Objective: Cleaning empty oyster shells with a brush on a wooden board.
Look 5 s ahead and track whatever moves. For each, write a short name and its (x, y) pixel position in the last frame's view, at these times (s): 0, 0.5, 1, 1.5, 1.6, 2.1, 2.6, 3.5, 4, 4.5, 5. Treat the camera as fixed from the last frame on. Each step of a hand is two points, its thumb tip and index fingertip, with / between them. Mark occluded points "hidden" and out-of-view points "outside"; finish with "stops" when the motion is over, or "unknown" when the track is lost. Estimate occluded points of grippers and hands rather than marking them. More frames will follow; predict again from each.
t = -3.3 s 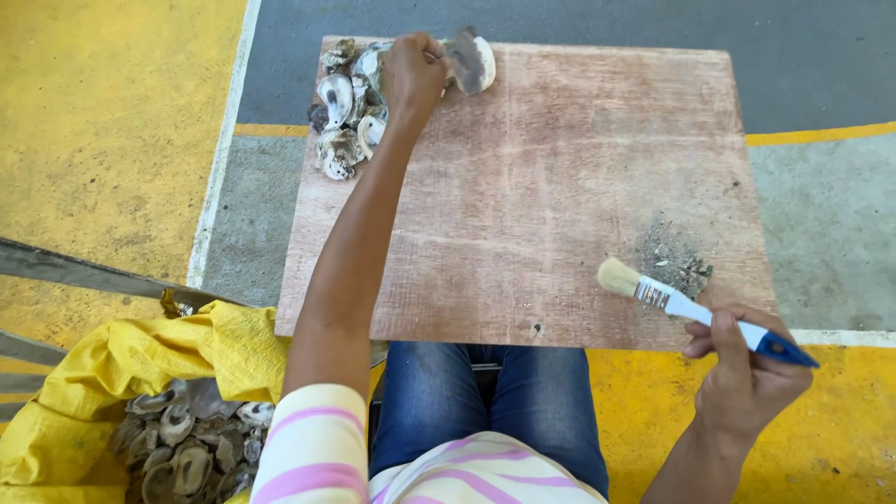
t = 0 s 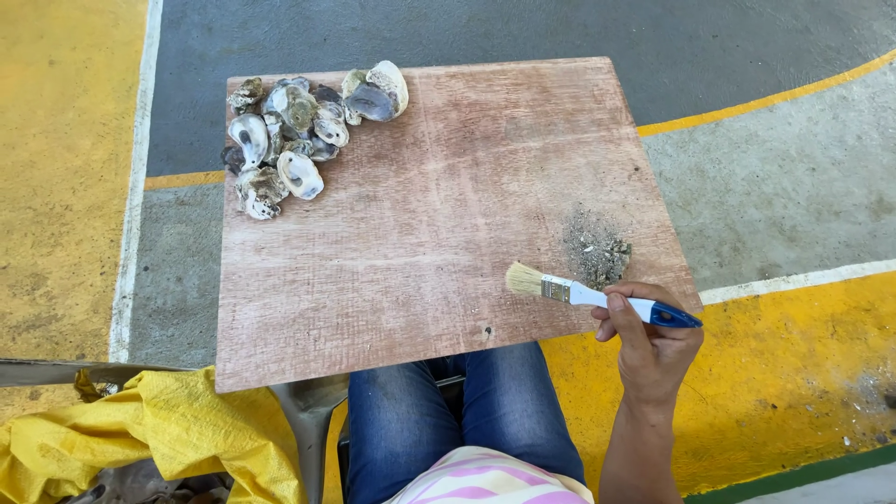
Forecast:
paintbrush with blue and white handle: (595, 297) (592, 298) (590, 294) (589, 301) (583, 300) (589, 290) (542, 280) (561, 250) (553, 252) (543, 271) (567, 264)
white oyster shell with dark spot: hidden hidden hidden (406, 251) (409, 247) (477, 282) (485, 271) (485, 276) stops
right hand: (617, 297)/(616, 290) (613, 297)/(612, 291) (608, 293)/(607, 287) (605, 295)/(605, 297) (600, 294)/(600, 295) (611, 282)/(610, 285) (567, 269)/(563, 270) (570, 233)/(568, 238) (552, 252)/(551, 255) (558, 257)/(556, 257) (568, 272)/(567, 262)

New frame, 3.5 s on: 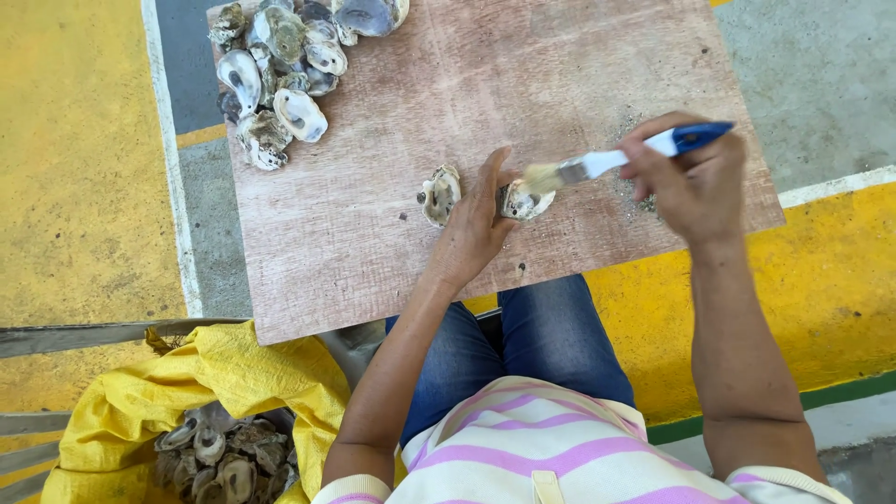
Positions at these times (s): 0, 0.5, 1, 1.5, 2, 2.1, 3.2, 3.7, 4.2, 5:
paintbrush with blue and white handle: (616, 158) (606, 161) (593, 187) (624, 175) (606, 218) (619, 208) (599, 206) (570, 259) (614, 225) (640, 212)
white oyster shell with dark spot: (526, 199) (529, 199) (530, 195) (530, 199) (536, 203) (538, 204) (535, 197) (493, 135) (518, 217) (522, 212)
left hand: (519, 222)/(503, 146) (518, 224)/(504, 140) (509, 219)/(514, 139) (506, 214)/(526, 139) (507, 197)/(551, 154) (506, 198)/(554, 162) (510, 189)/(547, 154) (467, 151)/(481, 97) (486, 212)/(517, 162) (503, 216)/(507, 167)
right hand: (628, 134)/(625, 140) (605, 161)/(604, 165) (611, 168)/(609, 168) (625, 185)/(624, 173) (619, 228)/(617, 216) (627, 226)/(622, 212) (621, 218)/(619, 207) (580, 266)/(582, 257) (626, 233)/(626, 230) (635, 217)/(635, 212)

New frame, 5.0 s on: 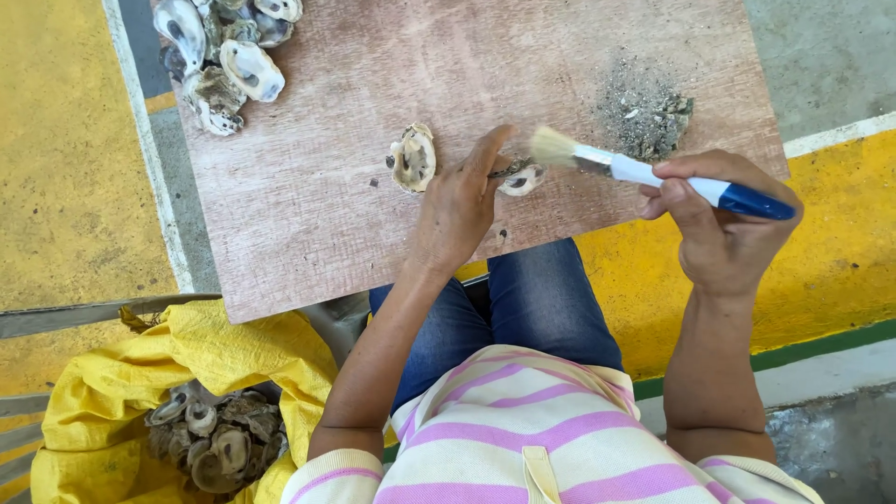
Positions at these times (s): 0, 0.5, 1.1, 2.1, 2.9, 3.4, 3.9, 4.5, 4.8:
paintbrush with blue and white handle: (651, 174) (626, 165) (658, 176) (619, 175) (613, 173) (700, 171) (666, 165) (626, 165) (648, 203)
white oyster shell with dark spot: (519, 176) (518, 177) (513, 172) (519, 180) (520, 180) (519, 178) (517, 177) (516, 180) (513, 145)
left hand: (499, 180)/(502, 125) (495, 184)/(499, 132) (501, 195)/(513, 180) (527, 217)/(490, 144) (528, 218)/(498, 148) (506, 190)/(507, 171) (486, 200)/(494, 177) (487, 202)/(496, 183) (486, 159)/(491, 161)
right hand: (645, 180)/(645, 174) (646, 174)/(645, 161) (687, 176)/(683, 173) (621, 176)/(617, 172) (630, 174)/(628, 170) (734, 170)/(726, 173) (680, 168)/(675, 163) (667, 158)/(661, 154) (688, 194)/(684, 188)

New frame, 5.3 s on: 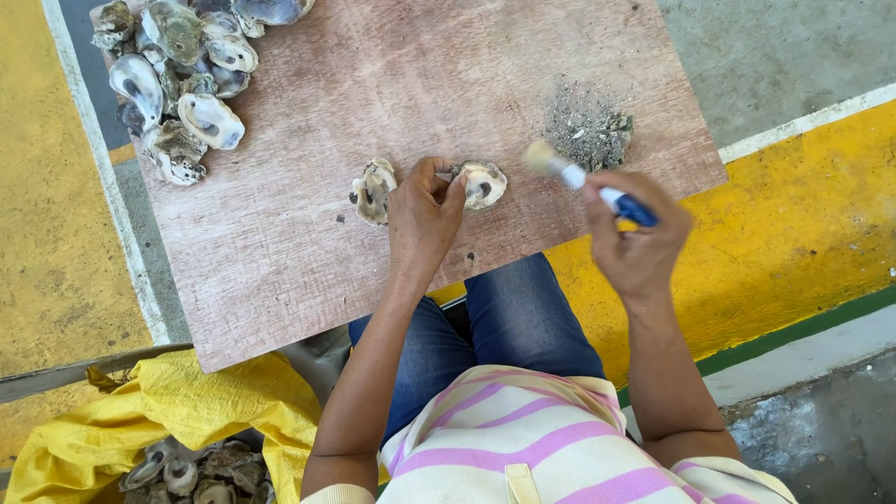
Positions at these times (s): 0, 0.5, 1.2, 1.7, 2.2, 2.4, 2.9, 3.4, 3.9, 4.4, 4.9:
paintbrush with blue and white handle: (585, 182) (594, 201) (580, 218) (548, 214) (633, 185) (587, 201) (629, 174) (677, 184) (660, 195) (615, 197) (537, 193)
white oyster shell with dark spot: (479, 183) (482, 187) (487, 178) (490, 174) (488, 174) (496, 183) (489, 183) (394, 111) (220, 91) (210, 115) (210, 115)
rough cream oyster shell: (374, 190) (374, 190) (374, 190) (374, 190) (374, 190) (374, 190) (374, 190) (374, 190) (374, 190) (374, 190) (432, 213)
left hand: (462, 178)/(455, 171) (466, 174)/(455, 184) (468, 173)/(460, 184) (469, 176)/(460, 186) (465, 168)/(462, 179) (469, 167)/(470, 179) (468, 163)/(461, 155) (365, 105)/(359, 92) (208, 108)/(192, 85) (359, 211)/(311, 152) (449, 247)/(426, 185)
right hand: (582, 196)/(584, 186) (596, 208)/(596, 197) (579, 223)/(578, 218) (572, 216)/(570, 207) (642, 193)/(639, 186) (623, 197)/(621, 191) (640, 180)/(637, 174) (706, 183)/(700, 188) (692, 191)/(686, 196) (642, 193)/(640, 193) (539, 201)/(536, 195)

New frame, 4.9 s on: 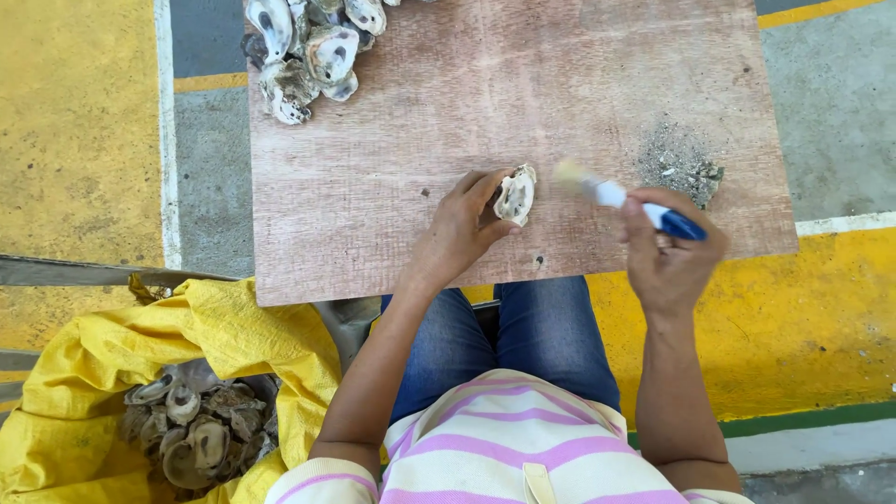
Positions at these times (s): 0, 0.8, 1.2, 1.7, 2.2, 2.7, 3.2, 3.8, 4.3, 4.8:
paintbrush with blue and white handle: (623, 199) (625, 193) (683, 192) (658, 197) (634, 201) (517, 244) (588, 262) (478, 221) (531, 230) (666, 185)
rough cream oyster shell: (515, 195) (521, 191) (511, 190) (541, 176) (554, 168) (500, 114) (477, 122) (456, 105) (441, 115) (499, 162)
left hand: (518, 231)/(512, 167) (539, 229)/(510, 171) (490, 216)/(512, 143) (540, 184)/(534, 159) (540, 183)/(544, 164) (487, 128)/(482, 114) (462, 139)/(460, 121) (442, 127)/(437, 107) (427, 145)/(427, 129) (468, 175)/(471, 159)
right hand: (624, 206)/(621, 201) (640, 186)/(635, 182) (698, 187)/(695, 187) (688, 203)/(682, 199) (670, 214)/(670, 206) (547, 247)/(548, 233) (624, 252)/(620, 245) (498, 230)/(496, 217) (546, 240)/(549, 227) (674, 193)/(676, 185)

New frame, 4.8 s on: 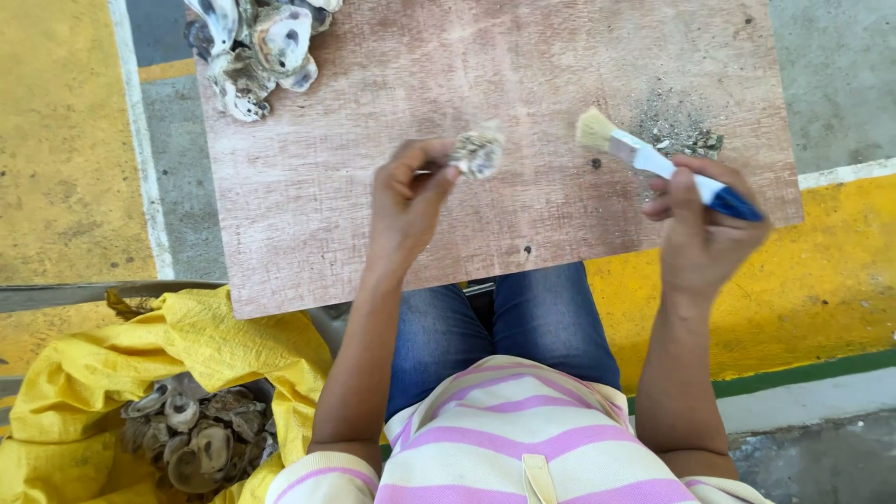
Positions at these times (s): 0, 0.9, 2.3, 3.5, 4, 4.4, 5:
paintbrush with blue and white handle: (661, 165) (620, 182) (646, 192) (664, 188) (631, 179) (678, 183) (658, 182)
rough cream oyster shell: (477, 153) (496, 165) (532, 169) (533, 146) (540, 147) (537, 157) (545, 161)
left hand: (446, 169)/(448, 151) (476, 168)/(487, 151) (512, 166)/(526, 153) (525, 163)/(518, 127) (531, 162)/(523, 127) (521, 170)/(531, 127) (547, 180)/(544, 112)
right hand: (670, 174)/(672, 164) (649, 195)/(648, 179) (669, 206)/(669, 190) (669, 192)/(668, 183) (645, 185)/(647, 176) (690, 187)/(693, 179) (675, 194)/(677, 184)

